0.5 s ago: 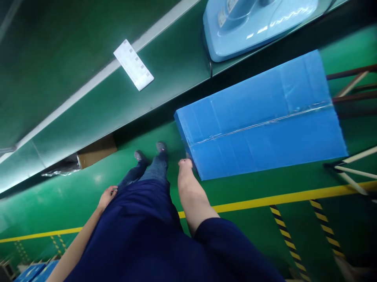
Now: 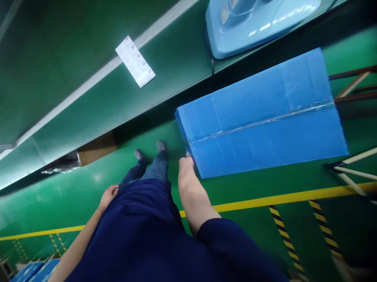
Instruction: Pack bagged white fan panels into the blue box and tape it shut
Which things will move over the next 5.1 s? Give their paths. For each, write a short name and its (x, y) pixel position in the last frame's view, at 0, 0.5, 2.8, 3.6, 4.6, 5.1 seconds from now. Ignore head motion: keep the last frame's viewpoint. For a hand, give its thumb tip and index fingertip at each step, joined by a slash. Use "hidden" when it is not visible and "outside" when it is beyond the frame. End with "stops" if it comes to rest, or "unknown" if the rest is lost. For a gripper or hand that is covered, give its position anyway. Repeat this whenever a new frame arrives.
white label sheet: (135, 62) (135, 62) (135, 62) (114, 85) (74, 116) (76, 125)
small white paper slip: hidden (181, 162) (157, 94) hidden hidden hidden

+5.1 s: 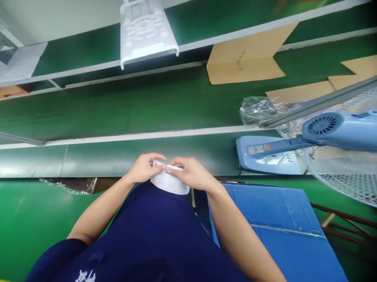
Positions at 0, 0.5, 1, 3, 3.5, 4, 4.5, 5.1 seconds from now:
white label sheet: (170, 179) (169, 182) (171, 181) (175, 171) (167, 158) (170, 145) stops
small white QR label: hidden hidden hidden (164, 155) (138, 152) (138, 157) (157, 172) (171, 189)
left hand: (166, 167)/(167, 164) (165, 170)/(166, 171) (169, 168)/(168, 167) (168, 162)/(163, 150) (142, 154)/(137, 150) (138, 160)/(137, 153) (150, 173)/(153, 164) (155, 182)/(158, 176)

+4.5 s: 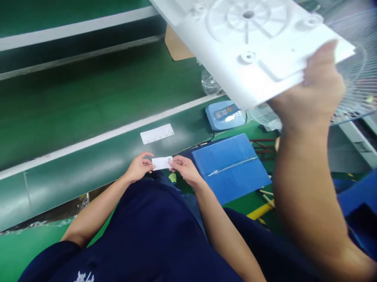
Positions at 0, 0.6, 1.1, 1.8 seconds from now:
small white QR label: (162, 163) (172, 172) (201, 190) (197, 187)
left hand: (157, 167)/(154, 157) (157, 172)/(158, 165) (140, 184)/(136, 187) (139, 193)/(135, 193)
right hand: (167, 161)/(169, 163) (176, 175)/(175, 174) (207, 199)/(204, 197) (199, 192)/(198, 191)

